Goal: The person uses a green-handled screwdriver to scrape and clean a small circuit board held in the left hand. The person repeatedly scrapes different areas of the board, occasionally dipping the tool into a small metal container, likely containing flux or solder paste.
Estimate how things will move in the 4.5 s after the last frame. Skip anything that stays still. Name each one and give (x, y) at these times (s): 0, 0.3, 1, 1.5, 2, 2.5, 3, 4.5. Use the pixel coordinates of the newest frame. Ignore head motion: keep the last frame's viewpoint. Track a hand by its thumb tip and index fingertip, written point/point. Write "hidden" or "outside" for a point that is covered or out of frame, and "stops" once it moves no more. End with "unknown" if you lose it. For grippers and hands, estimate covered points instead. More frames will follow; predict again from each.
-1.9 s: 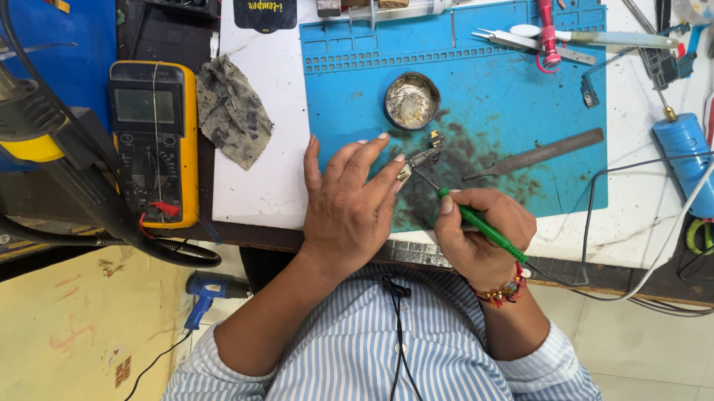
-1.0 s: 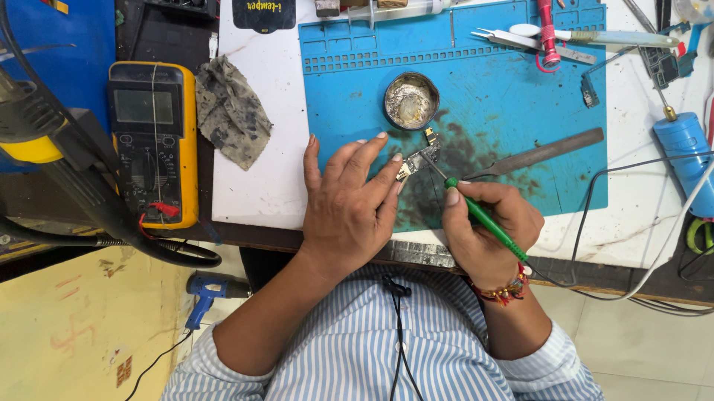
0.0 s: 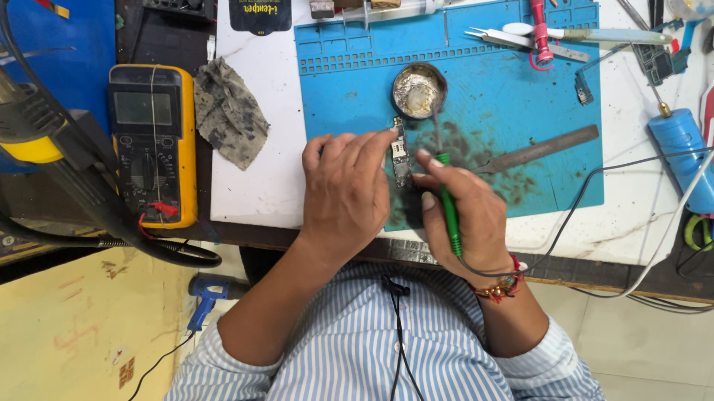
green-handled soldering tool: (447, 195) (477, 190) (463, 124) (440, 118) (453, 133) (412, 204) (412, 204) (456, 228)
small round metal tin: (419, 90) (419, 90) (420, 90) (424, 90) (426, 68) stops
left hand: (382, 165)/(389, 130) (417, 185)/(397, 128) (392, 181)/(385, 134) (370, 188)/(368, 149) (371, 191)/(373, 152) (375, 186)/(379, 151) (377, 189)/(378, 148) (389, 197)/(386, 155)
right hand: (430, 193)/(432, 163) (461, 190)/(471, 155) (437, 142)/(452, 98) (429, 128)/(428, 97) (437, 146)/(438, 113) (407, 201)/(396, 180) (405, 203)/(395, 184) (435, 209)/(449, 204)

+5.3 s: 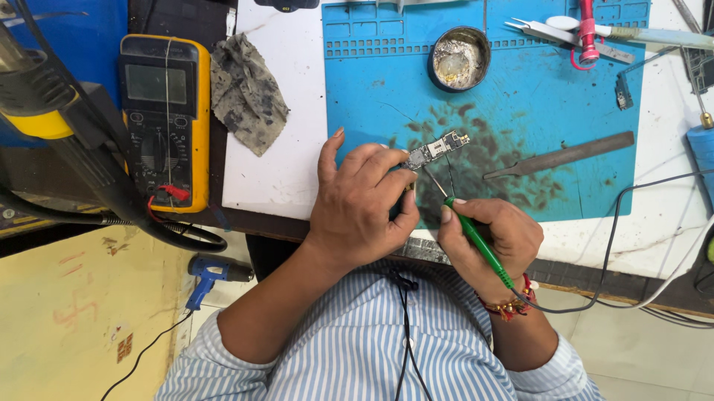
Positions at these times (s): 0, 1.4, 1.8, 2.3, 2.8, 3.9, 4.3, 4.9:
green-handled soldering tool: (469, 228) (499, 223) (496, 223) (493, 229) (495, 229) (486, 229) stops
left hand: (411, 195)/(409, 177) (412, 209)/(402, 164) (414, 209)/(403, 166) (414, 205)/(405, 167) stops
right hand: (447, 210)/(463, 207) (478, 203)/(486, 192) (472, 207)/(480, 196) (473, 208)/(481, 205) (475, 208)/(485, 206) (468, 207)/(478, 206) stops

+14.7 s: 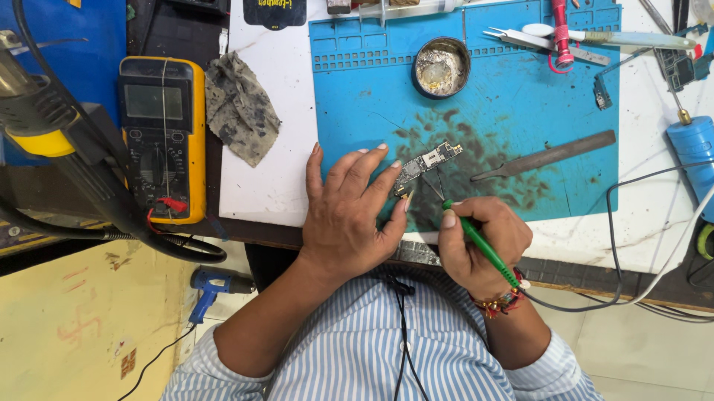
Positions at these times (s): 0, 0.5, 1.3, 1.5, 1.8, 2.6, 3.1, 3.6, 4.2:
green-handled soldering tool: (469, 229) (466, 230) (469, 228) (467, 229) (475, 229) (484, 224) (479, 223) (477, 223) (533, 157)
right hand: (451, 210)/(460, 211) (451, 208)/(460, 211) (450, 210)/(460, 210) (451, 210)/(460, 210) (459, 209)/(467, 207) (463, 202)/(471, 200) (458, 201)/(466, 200) (458, 200)/(465, 201) (506, 143)/(516, 137)

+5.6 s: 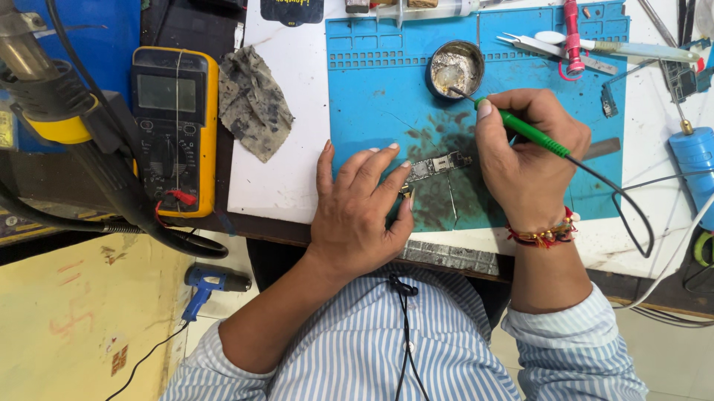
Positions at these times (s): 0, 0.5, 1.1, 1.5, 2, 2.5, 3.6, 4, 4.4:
green-handled soldering tool: (513, 124) (533, 186) (479, 231) (479, 230) (481, 230) (481, 230) (480, 229) (482, 229) (558, 244)
left hand: (407, 205)/(404, 167) (411, 207)/(411, 174) (418, 209)/(417, 183) stops
right hand: (487, 100)/(494, 109) (512, 165)/(515, 159) (460, 211)/(473, 210) (461, 210)/(472, 211) (462, 211)/(473, 211) (461, 210)/(474, 211) (461, 208)/(473, 210) (466, 210)/(477, 210) (540, 212)/(548, 214)

